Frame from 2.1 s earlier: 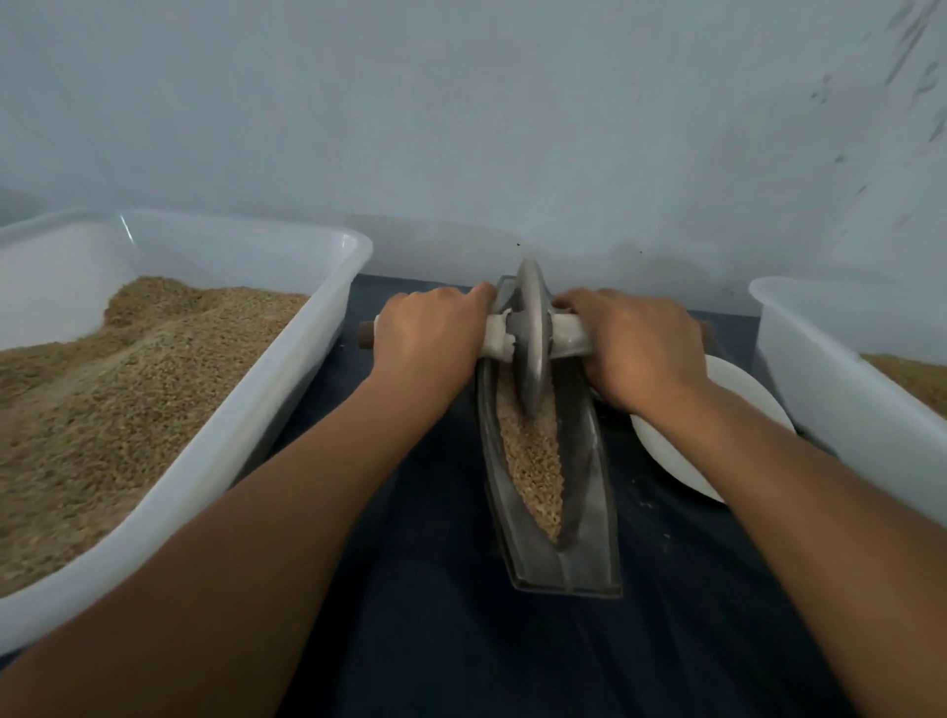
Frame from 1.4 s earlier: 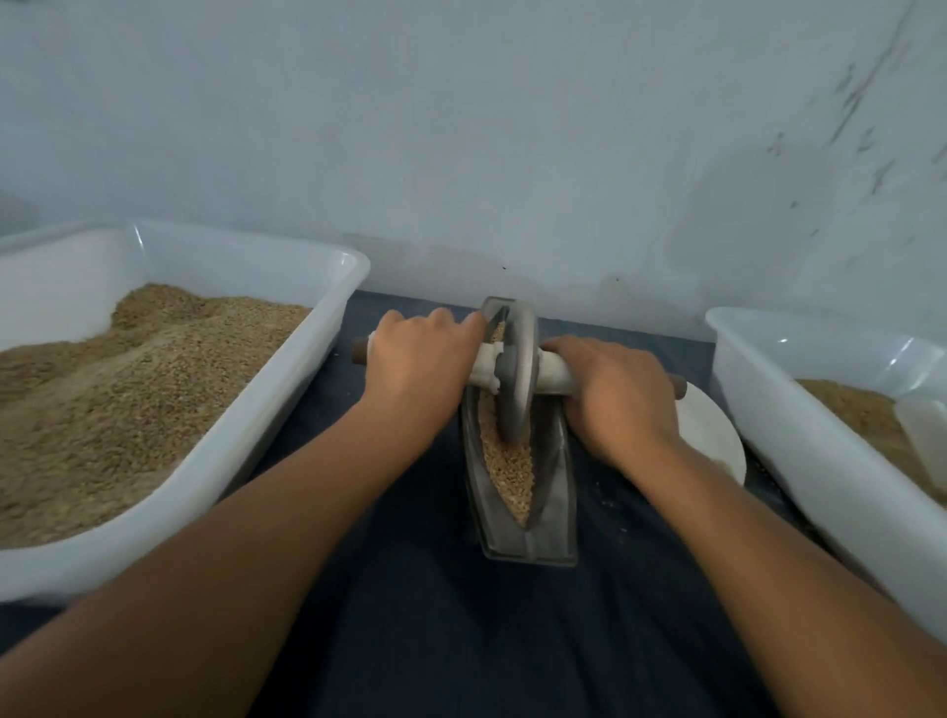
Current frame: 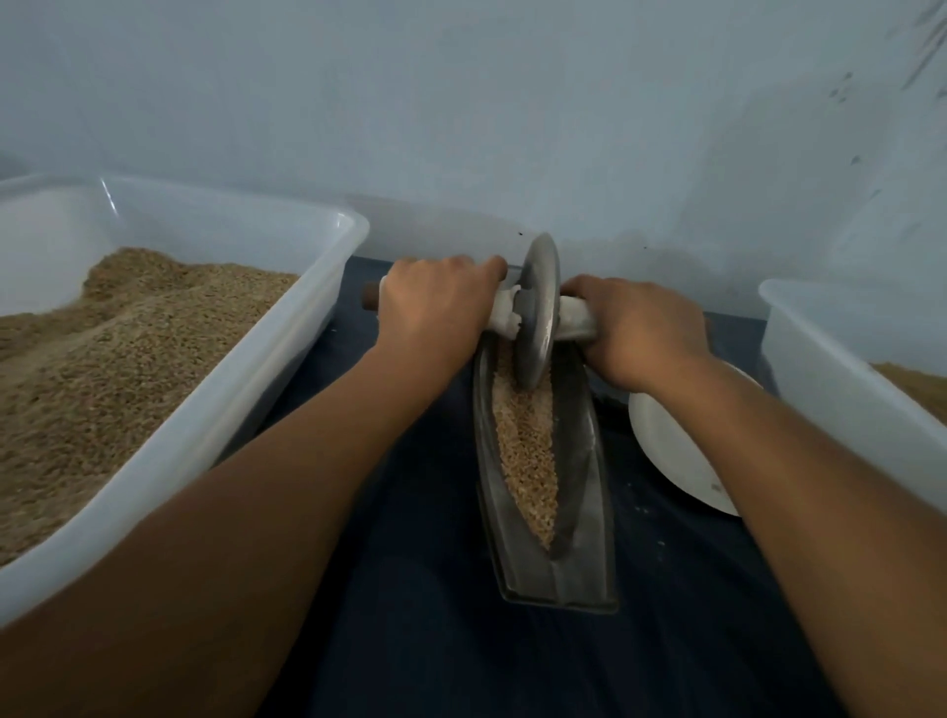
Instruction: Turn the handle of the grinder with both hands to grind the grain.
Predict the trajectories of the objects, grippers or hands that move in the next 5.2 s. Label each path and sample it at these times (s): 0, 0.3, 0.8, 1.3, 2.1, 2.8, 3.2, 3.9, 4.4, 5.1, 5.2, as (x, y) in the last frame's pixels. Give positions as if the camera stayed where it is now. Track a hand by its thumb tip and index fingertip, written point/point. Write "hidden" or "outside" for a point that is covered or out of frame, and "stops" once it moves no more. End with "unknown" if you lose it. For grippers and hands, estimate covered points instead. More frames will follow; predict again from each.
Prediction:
metal grinding wheel with axle handle: (537, 311) (545, 336) (545, 388) (537, 352) (542, 339) (545, 395) (553, 405) (546, 384) (540, 334) (543, 336) (542, 347)
left hand: (470, 294)/(484, 265) (475, 310)/(497, 271) (443, 367)/(488, 312) (456, 325)/(477, 285) (466, 310)/(489, 270) (444, 372)/(485, 328) (430, 384)/(488, 319) (449, 373)/(482, 320) (471, 310)/(483, 283) (467, 309)/(476, 290) (461, 319)/(473, 298)
right hand: (576, 332)/(554, 287) (584, 358)/(562, 311) (614, 428)/(583, 353) (590, 365)/(566, 316) (589, 362)/(577, 302) (617, 418)/(595, 359) (633, 419)/(615, 360) (603, 402)/(587, 359) (587, 358)/(574, 318) (586, 361)/(574, 325) (588, 363)/(575, 328)

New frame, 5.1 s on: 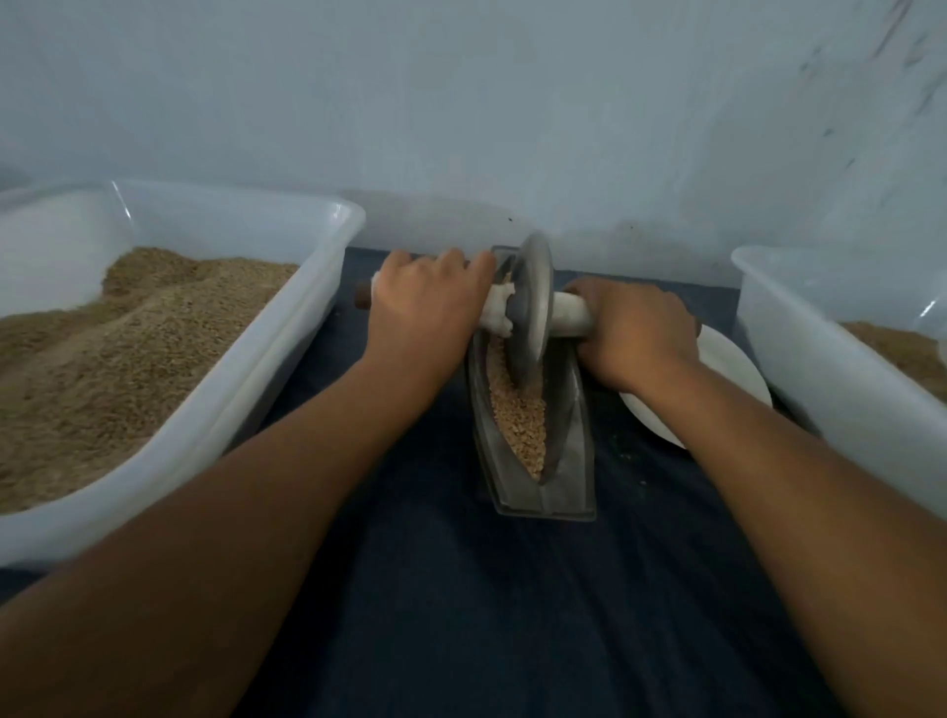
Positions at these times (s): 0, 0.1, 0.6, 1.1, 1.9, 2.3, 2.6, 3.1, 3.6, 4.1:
metal grinding wheel with axle handle: (531, 309) (531, 319) (533, 355) (530, 313) (532, 326) (539, 355) (527, 334) (530, 296) (531, 320) (535, 353)
left hand: (460, 288)/(468, 269) (455, 296)/(465, 277) (438, 346)/(454, 319) (455, 292)/(465, 273) (449, 307)/(464, 281) (437, 345)/(463, 304) (443, 325)/(459, 292) (463, 270)/(472, 255) (452, 301)/(466, 272) (436, 352)/(468, 297)
right hand: (573, 331)/(561, 299) (574, 332)/(560, 301) (595, 377)/(577, 342) (579, 325)/(563, 291) (581, 342)/(554, 301) (597, 380)/(572, 323) (581, 348)/(560, 306) (570, 322)/(555, 278) (579, 339)/(562, 303) (591, 399)/(578, 329)

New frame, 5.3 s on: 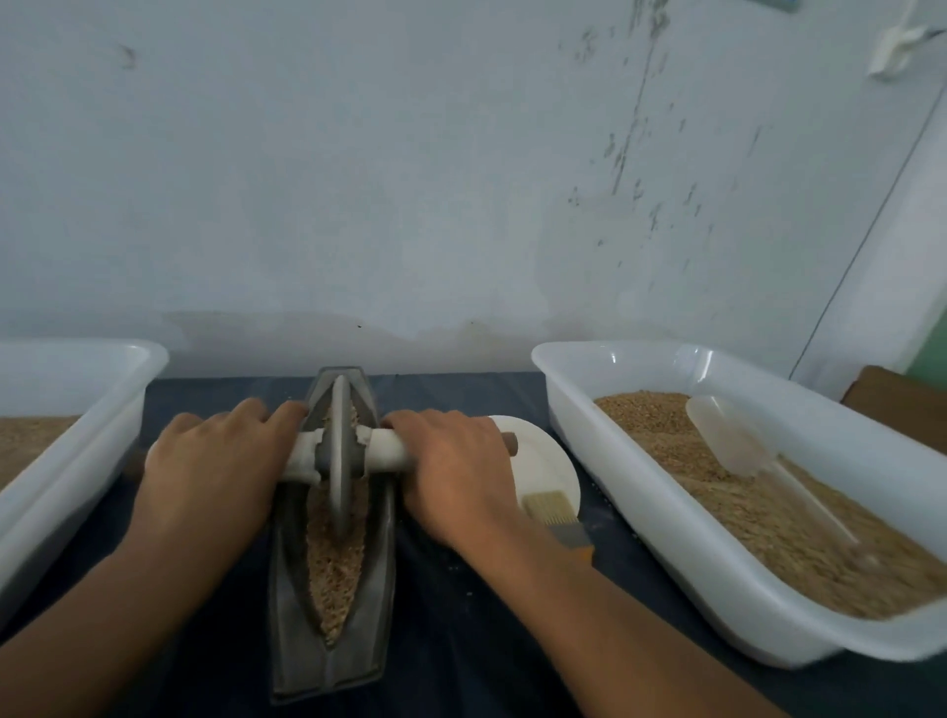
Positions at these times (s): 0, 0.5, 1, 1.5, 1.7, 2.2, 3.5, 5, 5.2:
metal grinding wheel with axle handle: (340, 453) (336, 484) (335, 439) (333, 440) (339, 458) (344, 485) (348, 442) (337, 447) (336, 454)
left hand: (276, 471)/(300, 410) (236, 549)/(274, 456) (289, 475)/(297, 406) (268, 490)/(279, 434) (284, 466)/(292, 424) (240, 508)/(254, 474) (271, 447)/(286, 405) (286, 463)/(285, 426) (271, 475)/(277, 440)
right hand: (400, 466)/(383, 429) (398, 492)/(392, 452) (397, 444)/(383, 395) (399, 441)/(386, 409) (395, 460)/(384, 434) (415, 495)/(414, 480) (400, 452)/(376, 387) (391, 443)/(368, 393) (390, 450)/(372, 407)

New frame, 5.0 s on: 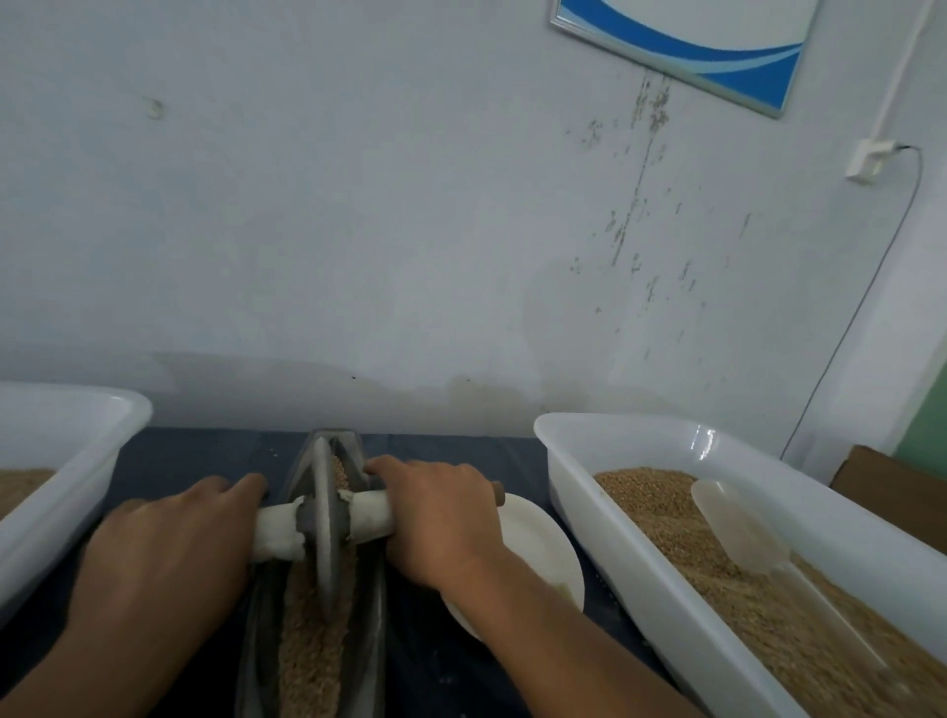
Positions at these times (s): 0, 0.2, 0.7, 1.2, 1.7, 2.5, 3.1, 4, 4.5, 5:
metal grinding wheel with axle handle: (326, 523) (324, 531) (327, 580) (322, 518) (337, 501) (334, 566) (342, 506) (333, 572) (332, 515) (336, 510)
left hand: (267, 539)/(271, 495) (250, 553)/(261, 511) (184, 691)/(214, 570) (202, 585)/(234, 527) (252, 509)/(262, 482) (240, 567)/(265, 523) (266, 499)/(275, 474) (261, 570)/(282, 516) (269, 500)/(282, 477) (245, 514)/(254, 500)
right hand: (385, 520)/(365, 462) (384, 529)/(369, 479) (390, 594)/(375, 557) (388, 518)/(369, 465) (383, 507)/(358, 444) (399, 591)/(380, 539) (387, 501)/(367, 434) (386, 630)/(370, 550) (391, 517)/(369, 470) (385, 509)/(367, 467)

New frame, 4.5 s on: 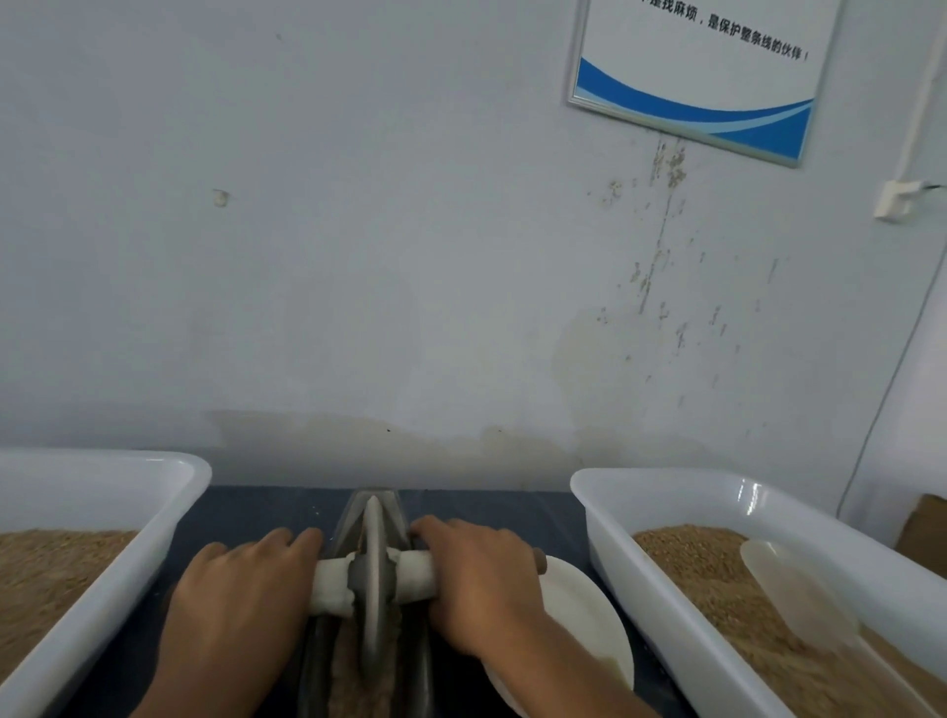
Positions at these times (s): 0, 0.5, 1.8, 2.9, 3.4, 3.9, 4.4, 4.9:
metal grinding wheel with axle handle: (374, 580) (378, 575) (381, 570) (372, 586) (371, 624) (375, 674) (376, 611) (372, 564)
left hand: (315, 565)/(327, 541) (293, 579)/(302, 566) (305, 563)/(316, 535) (319, 592)/(328, 557) (291, 650)/(301, 605) (261, 698)/(269, 668) (290, 632)/(304, 587) (302, 579)/(327, 511)
right hand: (432, 582)/(410, 533) (425, 574)/(407, 530) (435, 576)/(416, 529) (425, 593)/(415, 550) (452, 651)/(433, 611) (478, 674)/(467, 658) (457, 628)/(417, 573) (444, 565)/(429, 472)

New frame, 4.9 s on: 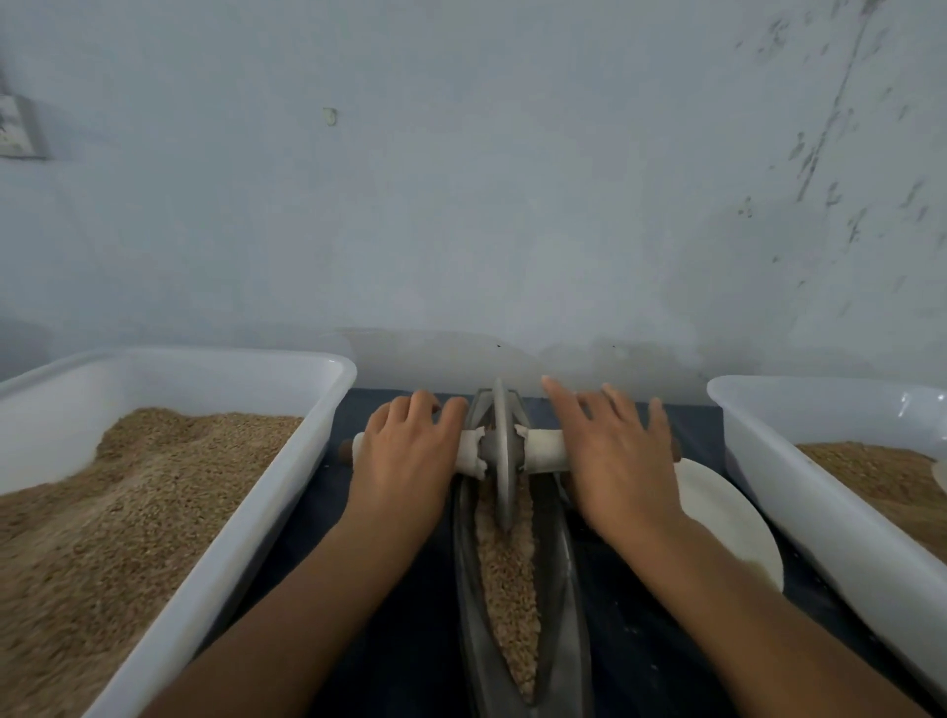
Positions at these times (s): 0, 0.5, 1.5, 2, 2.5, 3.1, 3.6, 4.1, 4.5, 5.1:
metal grinding wheel with axle handle: (503, 452) (519, 515) (502, 452) (514, 465) (532, 540) (503, 458) (512, 462) (531, 526) (515, 486) (506, 446)
left hand: (442, 459)/(460, 402) (435, 515)/(437, 497) (443, 453)/(460, 397) (436, 464)/(442, 447) (447, 524)/(441, 513) (442, 461)/(449, 435) (445, 459)/(449, 447) (437, 528)/(441, 499) (434, 477)/(446, 457) (451, 431)/(454, 419)
right hand: (571, 459)/(555, 369) (623, 543)/(610, 531) (581, 475)/(565, 413) (581, 494)/(572, 462) (635, 588)/(654, 568) (572, 482)/(545, 405) (574, 483)/(570, 460) (612, 569)/(613, 545) (577, 503)/(567, 480) (562, 463)/(561, 443)

